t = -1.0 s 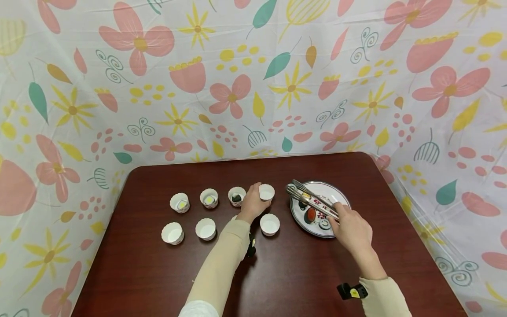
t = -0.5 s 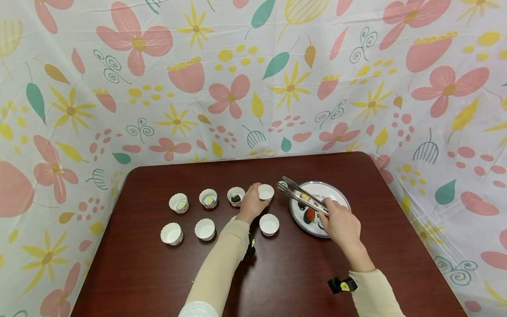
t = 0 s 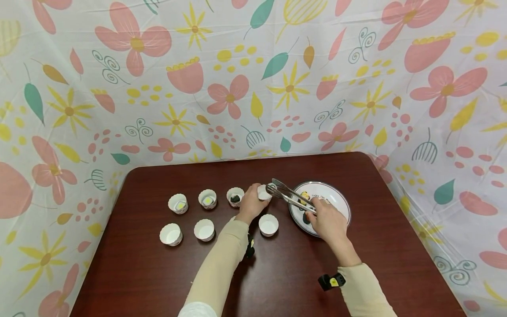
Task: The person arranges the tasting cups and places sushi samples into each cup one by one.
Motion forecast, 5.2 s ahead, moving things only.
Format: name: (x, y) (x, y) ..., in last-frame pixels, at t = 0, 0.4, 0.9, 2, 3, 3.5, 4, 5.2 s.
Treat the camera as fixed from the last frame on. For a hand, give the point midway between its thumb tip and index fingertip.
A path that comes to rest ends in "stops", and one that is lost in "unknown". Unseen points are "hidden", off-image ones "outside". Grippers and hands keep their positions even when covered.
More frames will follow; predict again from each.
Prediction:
metal serving tongs: (294, 198) (287, 197) (285, 199) (307, 202) (330, 226) stops
right hand: (318, 208) (312, 207) (310, 208) (331, 214) (354, 239) (356, 244) stops

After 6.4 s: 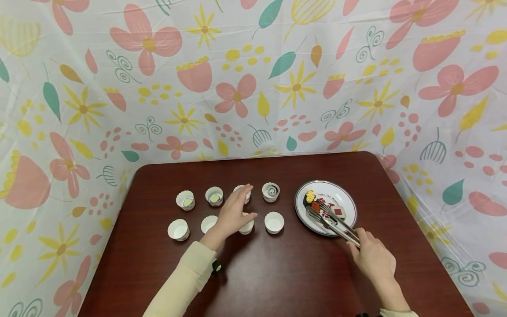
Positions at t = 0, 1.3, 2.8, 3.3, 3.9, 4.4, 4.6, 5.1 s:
metal serving tongs: (336, 225) (337, 223) (333, 218) (317, 210) (285, 205) (260, 200) (250, 199) (226, 203)
sushi with red roe topping: (315, 208) (316, 206) (311, 201) (294, 194) (263, 193) (238, 191) (228, 191) (204, 199)
left hand: (262, 200) (195, 219) (188, 227) stops
right hand: (361, 240) (362, 238) (358, 233) (341, 222) (311, 214) (287, 206) (279, 206) (255, 209)

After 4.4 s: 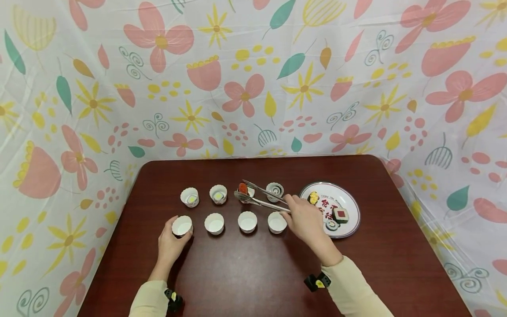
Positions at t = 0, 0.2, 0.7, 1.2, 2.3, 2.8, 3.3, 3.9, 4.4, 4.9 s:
metal serving tongs: (265, 199) (255, 198) (231, 201) (210, 212) (200, 223) (200, 221) (207, 220) (231, 210) (260, 207) (289, 206)
sushi with red roe topping: (243, 189) (233, 190) (209, 196) (189, 210) (181, 222) (184, 226) stops
right hand: (292, 206) (283, 206) (260, 208) (239, 217) (226, 224) (228, 224) (235, 222) (259, 215) (287, 216) (315, 217)

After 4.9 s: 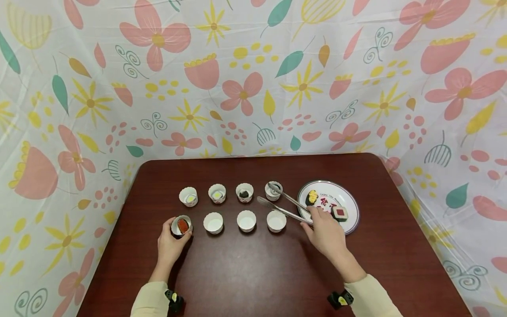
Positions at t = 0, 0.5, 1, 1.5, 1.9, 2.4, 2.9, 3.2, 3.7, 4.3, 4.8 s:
metal serving tongs: (288, 205) (318, 206) (329, 207) stops
left hand: (191, 226) (191, 225) (191, 226) (191, 226) (191, 226) (190, 225) (189, 225) (188, 224) (198, 216) (219, 218) (221, 220)
right hand: (314, 216) (342, 218) (354, 221) (354, 224) (352, 225) (353, 225) (353, 226) (354, 226) (355, 226) stops

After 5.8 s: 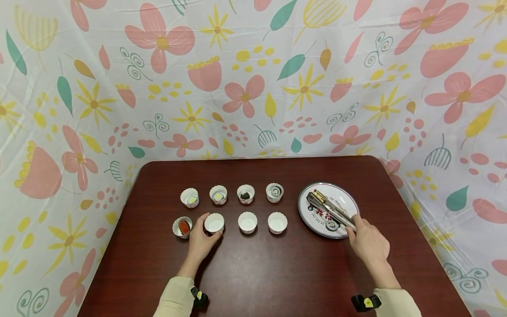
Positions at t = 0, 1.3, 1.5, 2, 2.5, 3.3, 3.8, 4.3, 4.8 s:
metal serving tongs: (333, 210) (290, 200) (279, 202) (262, 207) (246, 213) (235, 220) (234, 222) (237, 220) (256, 216)
sushi with yellow corn topping: (318, 197) (271, 190) (261, 193) (243, 200) (227, 207) (217, 216) (216, 219) stops
right hand: (359, 225) (316, 211) (306, 211) (289, 216) (275, 221) (263, 225) (261, 226) (266, 226) (282, 224)

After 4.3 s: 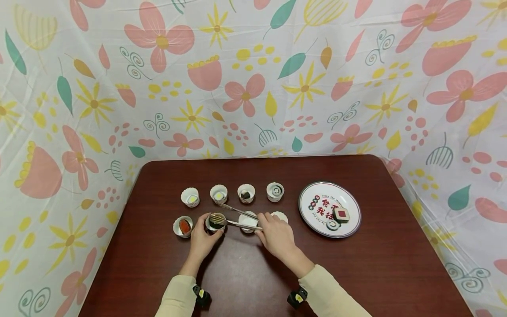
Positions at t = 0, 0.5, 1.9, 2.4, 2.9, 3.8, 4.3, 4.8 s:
metal serving tongs: (238, 219) (256, 216) (331, 223) (343, 232) (350, 237) (352, 239) (352, 238) (349, 235)
left hand: (224, 222) (224, 222) (225, 222) (225, 222) (225, 222) (225, 222) (224, 220) (230, 214)
right hand: (266, 226) (283, 223) (356, 239) (369, 248) (375, 253) (378, 256) (378, 256) (376, 252)

